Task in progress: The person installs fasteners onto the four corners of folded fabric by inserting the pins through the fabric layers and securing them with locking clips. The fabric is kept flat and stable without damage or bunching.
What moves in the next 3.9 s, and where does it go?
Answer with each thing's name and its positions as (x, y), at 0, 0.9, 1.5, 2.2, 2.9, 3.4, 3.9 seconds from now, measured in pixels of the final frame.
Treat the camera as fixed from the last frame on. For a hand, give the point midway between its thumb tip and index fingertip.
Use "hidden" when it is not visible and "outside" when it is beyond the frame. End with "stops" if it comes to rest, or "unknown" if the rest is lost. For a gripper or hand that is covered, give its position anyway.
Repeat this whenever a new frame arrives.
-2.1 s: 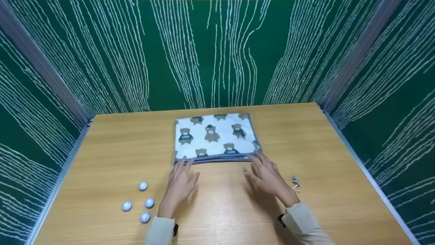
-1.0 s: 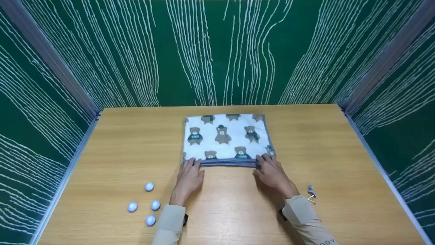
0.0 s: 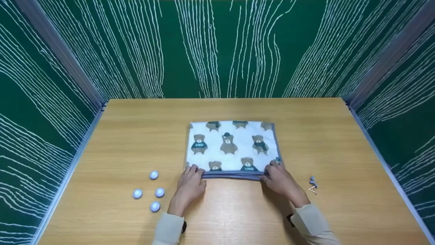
folded bear-print fabric: (232, 149) (231, 165) (231, 170) stops
small fastener pin: (313, 191) (313, 191) (313, 191) (313, 191) (313, 191) (313, 198) (313, 206)
left hand: (213, 175) (210, 195) (208, 200) (234, 199) (272, 203) (279, 208) (283, 202)
right hand: (272, 172) (273, 190) (272, 196) (311, 189) (320, 193) (321, 197) (324, 203)

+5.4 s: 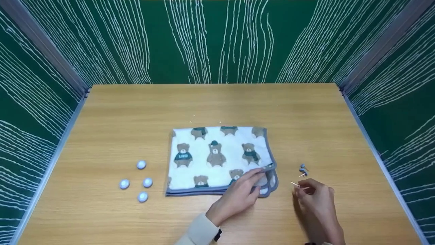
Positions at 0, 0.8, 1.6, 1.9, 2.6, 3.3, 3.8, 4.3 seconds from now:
small fastener pin: (296, 184) (272, 172) (259, 164) (258, 166) hidden hidden hidden hidden
left hand: (271, 178) (262, 168) (261, 167) (261, 169) (265, 175) (245, 184) (211, 181) (178, 184)
right hand: (305, 185) (282, 172) (269, 164) stops

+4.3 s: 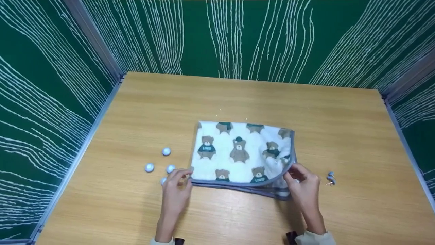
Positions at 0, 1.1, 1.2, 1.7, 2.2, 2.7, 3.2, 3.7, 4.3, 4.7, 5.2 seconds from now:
round pale-blue locking cap: (164, 181) (165, 182) (165, 182) (168, 178) (173, 174) (185, 171) (198, 168) (213, 163) (229, 160) (238, 159) (250, 160)
left hand: (200, 175) (177, 179) (177, 179) (179, 176) (185, 172) (198, 169) (211, 167) (225, 161) (240, 160) (250, 160) (261, 161)

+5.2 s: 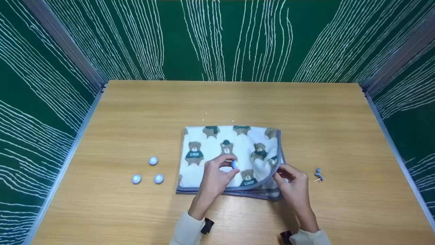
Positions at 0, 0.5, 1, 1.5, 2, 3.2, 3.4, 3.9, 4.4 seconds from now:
round pale-blue locking cap: (235, 165) (248, 165) (254, 165) (257, 164) (259, 165) hidden hidden hidden hidden
left hand: (248, 164) (260, 164) (266, 164) (268, 164) (272, 164) (262, 151) (248, 140) (227, 134) (223, 140)

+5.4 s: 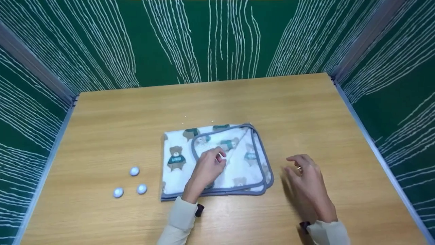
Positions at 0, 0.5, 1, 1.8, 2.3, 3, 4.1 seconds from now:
left hand: (234, 157) (258, 176) (262, 184) (266, 186) (265, 185) (261, 171) (250, 160)
right hand: (295, 162) (304, 164) (307, 165) (310, 169) (309, 173) (306, 171) (297, 164)

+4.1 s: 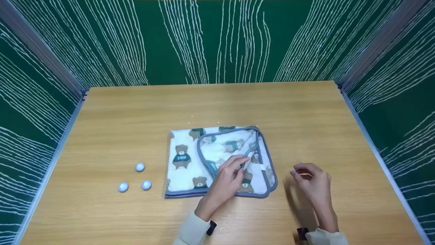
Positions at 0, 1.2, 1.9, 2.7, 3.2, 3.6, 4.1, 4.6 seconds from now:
small fastener pin: (296, 170) (260, 160) (252, 159) hidden hidden hidden hidden hidden
left hand: (255, 162) (249, 159) (252, 159) (255, 163) (258, 169) (253, 174) (237, 173) (217, 166)
right hand: (302, 169) (268, 159) (260, 158) stops

